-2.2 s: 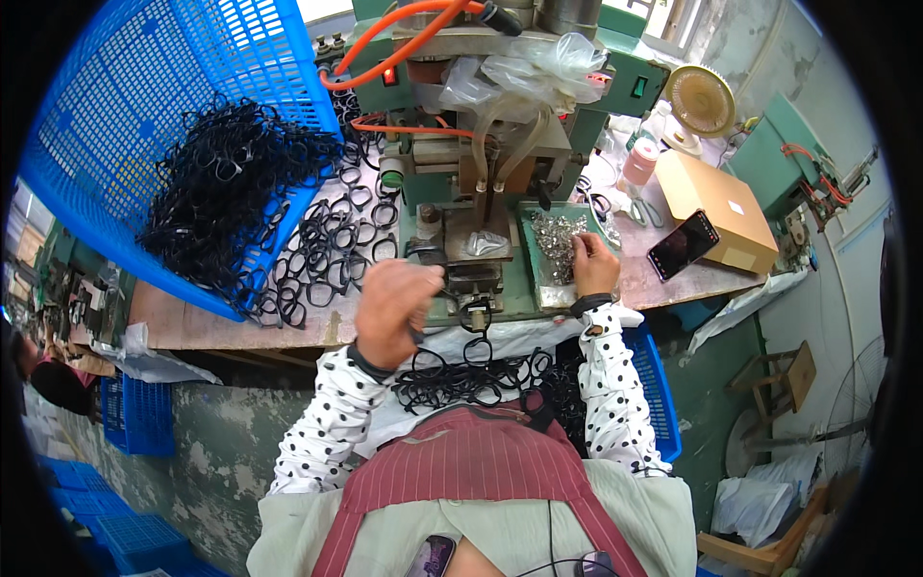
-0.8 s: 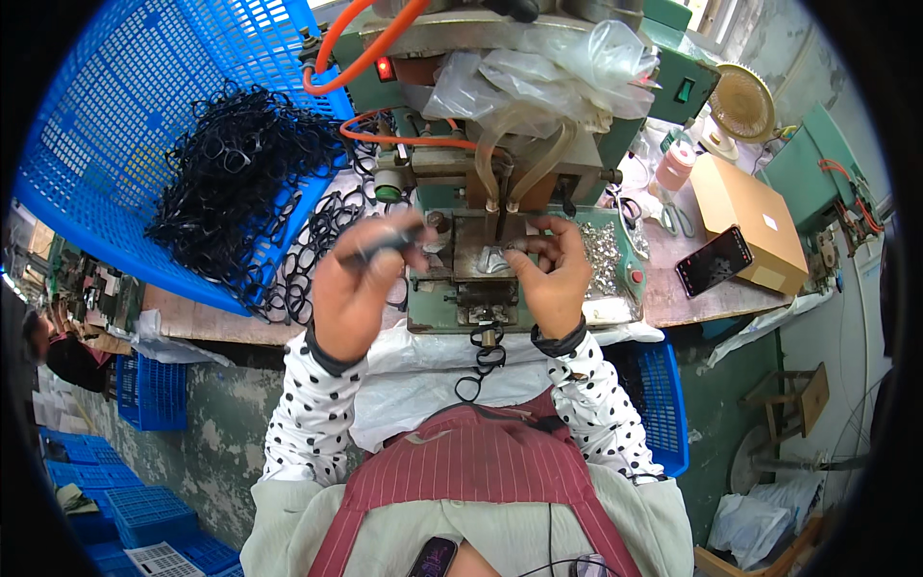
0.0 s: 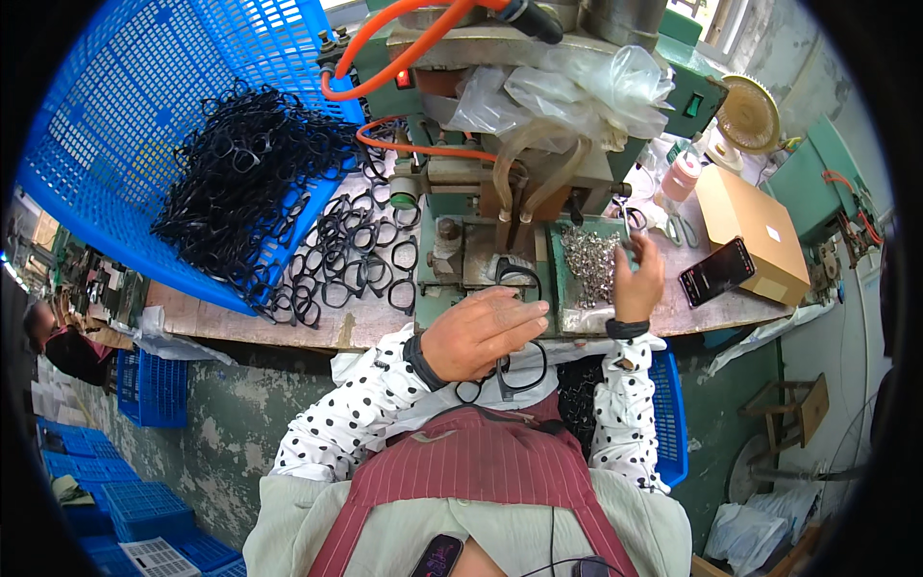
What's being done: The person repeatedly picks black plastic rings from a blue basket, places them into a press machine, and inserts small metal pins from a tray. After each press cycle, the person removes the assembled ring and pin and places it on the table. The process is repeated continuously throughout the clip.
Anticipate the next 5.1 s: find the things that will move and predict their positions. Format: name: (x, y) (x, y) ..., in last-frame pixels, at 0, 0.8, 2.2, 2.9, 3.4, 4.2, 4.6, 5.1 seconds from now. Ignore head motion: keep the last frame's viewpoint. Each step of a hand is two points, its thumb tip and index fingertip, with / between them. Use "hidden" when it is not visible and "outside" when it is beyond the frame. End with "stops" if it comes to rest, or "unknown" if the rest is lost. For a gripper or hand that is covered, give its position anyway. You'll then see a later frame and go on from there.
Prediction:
black eyeglass frame: hidden hidden (408, 256) (519, 329) (524, 333) (519, 329) stops
left hand: (512, 342)/(544, 322) (441, 316)/(455, 302) (405, 263)/(410, 240) (506, 345)/(536, 329) (500, 338)/(527, 324) (493, 336)/(521, 325) (468, 353)/(471, 330) (198, 183)/(178, 194)
right hand: (620, 251)/(635, 234) (607, 269)/(610, 268) (522, 267)/(530, 249) (565, 241)/(583, 219) (619, 277)/(626, 266) (754, 282)/(770, 265) (589, 272)/(597, 275) (605, 279)/(612, 271)

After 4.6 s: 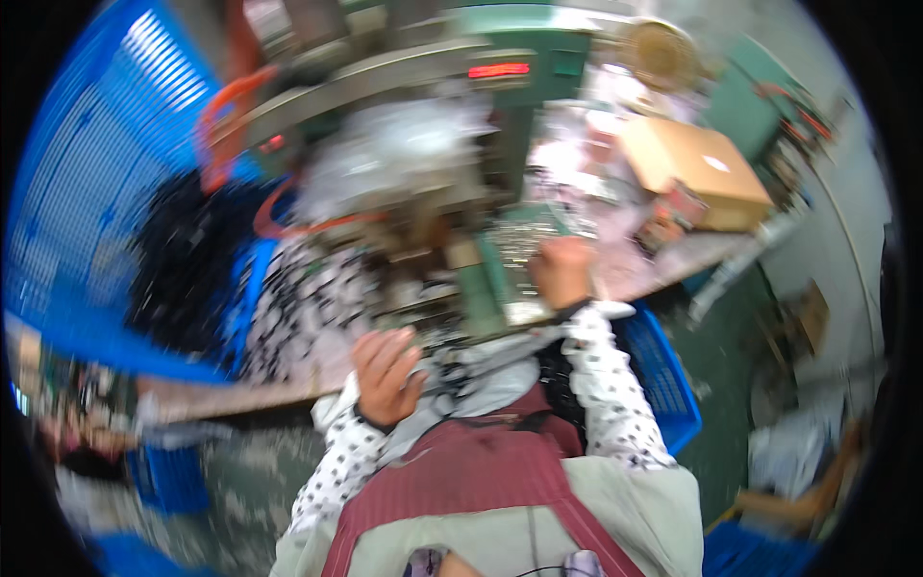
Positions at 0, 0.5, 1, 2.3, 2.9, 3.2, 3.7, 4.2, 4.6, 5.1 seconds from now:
large blue plastic basket: (123, 202) (123, 202) (123, 202) (123, 202) (148, 254) (159, 275) (147, 255) stops
left hand: (424, 370)/(417, 349) (156, 266)/(141, 280) (156, 255)/(146, 274) (282, 261)/(264, 267) (335, 252)/(306, 254) (300, 280)/(299, 280) (343, 358)/(299, 342) (297, 195)/(266, 175) (310, 321)/(288, 288) (332, 347)/(350, 331)
right hand: (535, 261)/(544, 262) (555, 263)/(560, 253) (572, 264)/(581, 261) (562, 259)/(570, 260) (561, 257)/(569, 258) (560, 243)/(563, 241) (556, 243)/(555, 237) (550, 242)/(552, 238) (548, 251)/(550, 246) (507, 262)/(506, 253)

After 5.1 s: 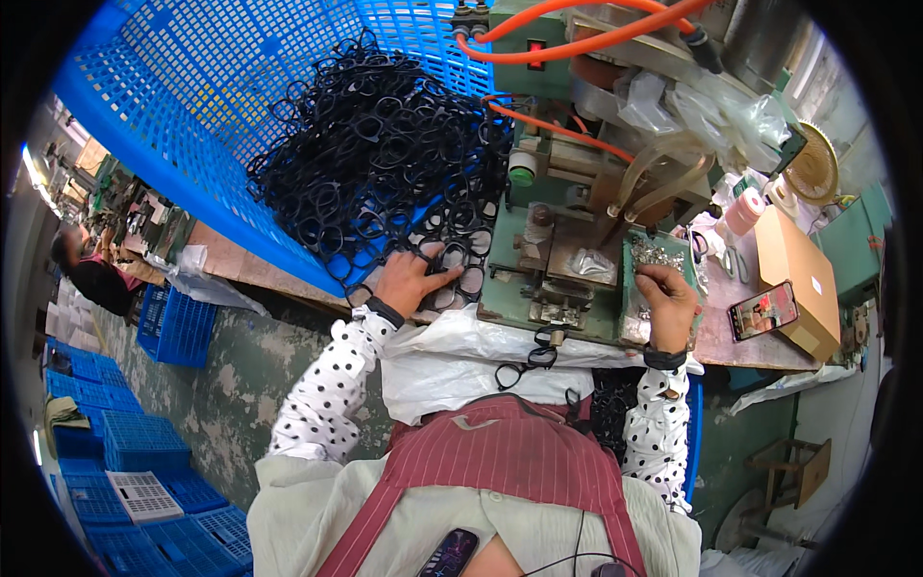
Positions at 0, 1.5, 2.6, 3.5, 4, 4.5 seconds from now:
black eyeglass frame: (430, 268) (446, 283) (461, 296) (591, 326) (566, 317) (566, 317)
left hand: (432, 278)/(456, 271) (446, 274)/(450, 257) (452, 295)/(460, 272) (575, 332)/(613, 321) (442, 296)/(438, 279) (414, 243)/(410, 243)
right hand: (639, 277)/(641, 269) (654, 269)/(675, 259) (634, 302)/(660, 295) (673, 283)/(678, 277) (662, 285)/(666, 280) (644, 272)/(645, 262)

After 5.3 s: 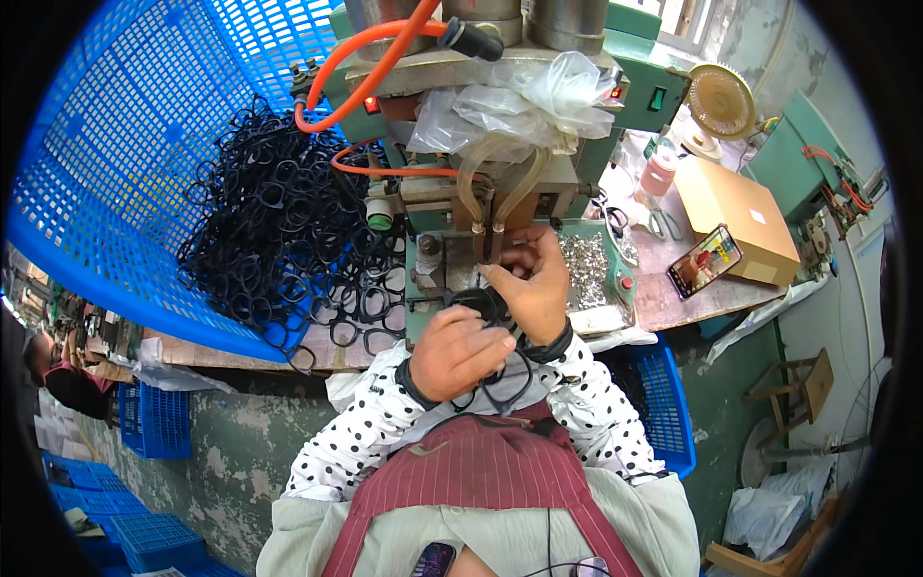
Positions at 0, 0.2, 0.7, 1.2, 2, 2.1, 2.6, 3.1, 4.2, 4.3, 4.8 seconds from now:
black eyeglass frame: (493, 351) (501, 354) (508, 336) (505, 337) (505, 337) (505, 337) hidden hidden hidden hidden hidden
black eyeglass frame: hidden hidden hidden hidden (412, 304) (465, 331) (501, 358) (511, 333) (473, 331) (473, 331) hidden
black eyeglass frame: hidden hidden hidden hidden hidden hidden hidden hidden (315, 278) (333, 275) (479, 309)
left hand: (501, 362)/(511, 340) (501, 362)/(523, 342) (502, 353)/(532, 331) (365, 275)/(352, 263) (408, 313)/(411, 281) (459, 332)/(481, 311) (500, 367)/(523, 350) (498, 348)/(527, 328) (314, 278)/(309, 269) (325, 280)/(318, 270) (494, 343)/(516, 320)
right hand: (485, 264)/(509, 233) (501, 264)/(520, 232) (584, 273)/(591, 270) (595, 268)/(596, 264) (537, 267)/(537, 254) (519, 273)/(533, 246) (487, 266)/(517, 230) (576, 279)/(590, 265) (581, 265)/(581, 262) (570, 262)/(570, 258) (498, 278)/(515, 249)

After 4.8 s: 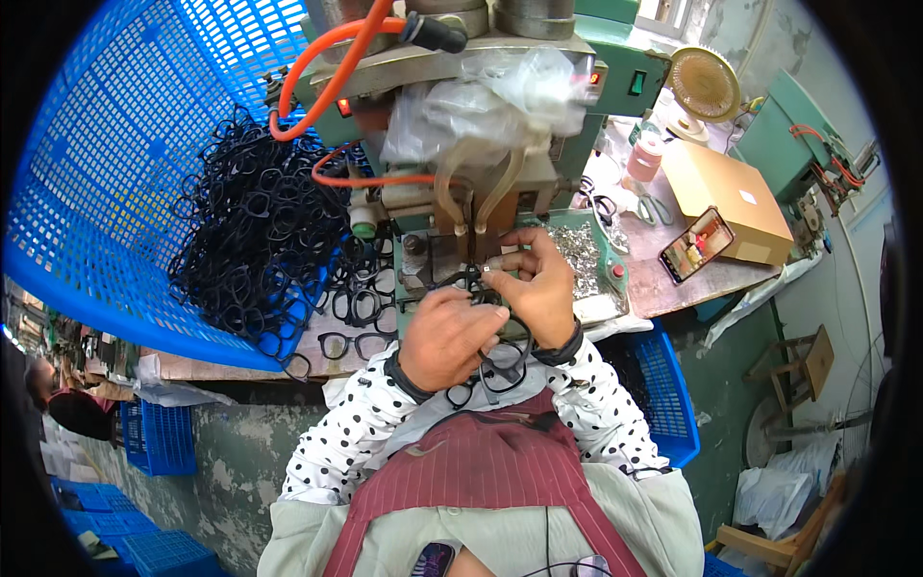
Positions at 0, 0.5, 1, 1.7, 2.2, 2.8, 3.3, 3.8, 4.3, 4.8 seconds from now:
black eyeglass frame: (469, 306) (498, 333) (502, 335) (489, 330) (489, 330) hidden hidden hidden hidden hidden
black eyeglass frame: hidden hidden hidden (360, 278) (364, 284) (455, 319) (495, 334) stops
black eyeglass frame: hidden hidden hidden hidden hidden hidden hidden hidden (330, 308) (367, 294)
left hand: (487, 339)/(507, 315) (493, 352)/(522, 331) (498, 354)/(526, 332) (369, 293)/(359, 278) (365, 280)/(334, 254) (472, 339)/(477, 316) (501, 347)/(515, 320) (409, 334)/(404, 325) (332, 310)/(325, 307) (375, 291)/(367, 282)
right hand: (487, 274)/(502, 243) (553, 243)/(570, 217) (580, 265)/(586, 259) (577, 256)/(577, 253) (521, 266)/(519, 251) (476, 262)/(499, 226) (569, 268)/(579, 257) (582, 255)/(585, 250) (588, 253)/(592, 249) (507, 272)/(508, 256)

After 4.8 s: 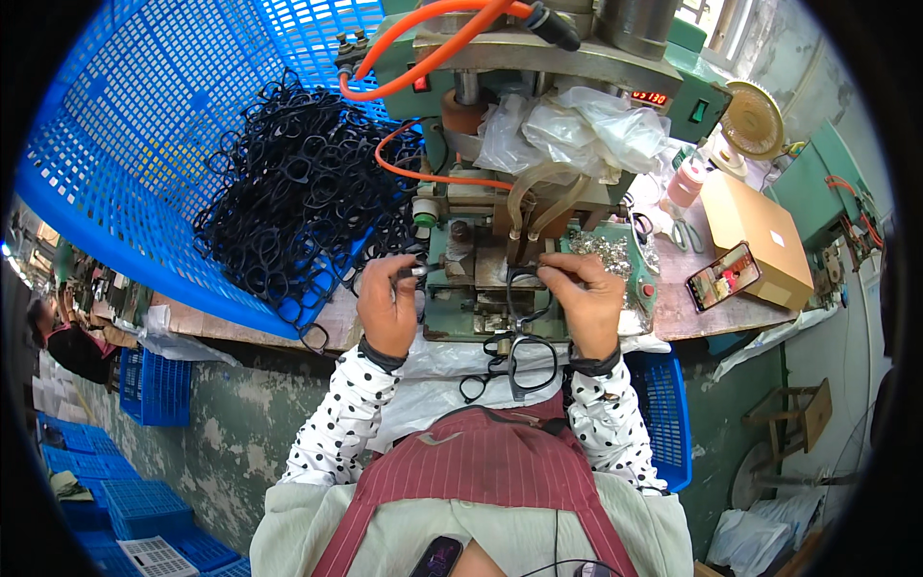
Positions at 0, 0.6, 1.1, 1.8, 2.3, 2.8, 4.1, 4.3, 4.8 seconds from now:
black eyeglass frame: (404, 274) (527, 335) (535, 335) (523, 329) (523, 329) hidden hidden hidden hidden
black eyeglass frame: hidden hidden hidden (385, 256) (394, 256) (454, 292) (518, 331) stops
left hand: (413, 272)/(405, 262) (524, 352)/(541, 330) (528, 346)/(548, 328) (396, 272)/(380, 267) (389, 260)/(381, 251) (466, 303)/(468, 280) (364, 252)/(361, 252) (361, 242)/(368, 254) (382, 248)/(373, 233)
right hand: (547, 273)/(550, 257) (556, 250)/(575, 232) (608, 276)/(615, 274) (605, 265)/(608, 265) (555, 272)/(556, 257) (515, 259)/(544, 226) (606, 262)/(611, 260) (612, 265)/(614, 262) (556, 272)/(559, 255)

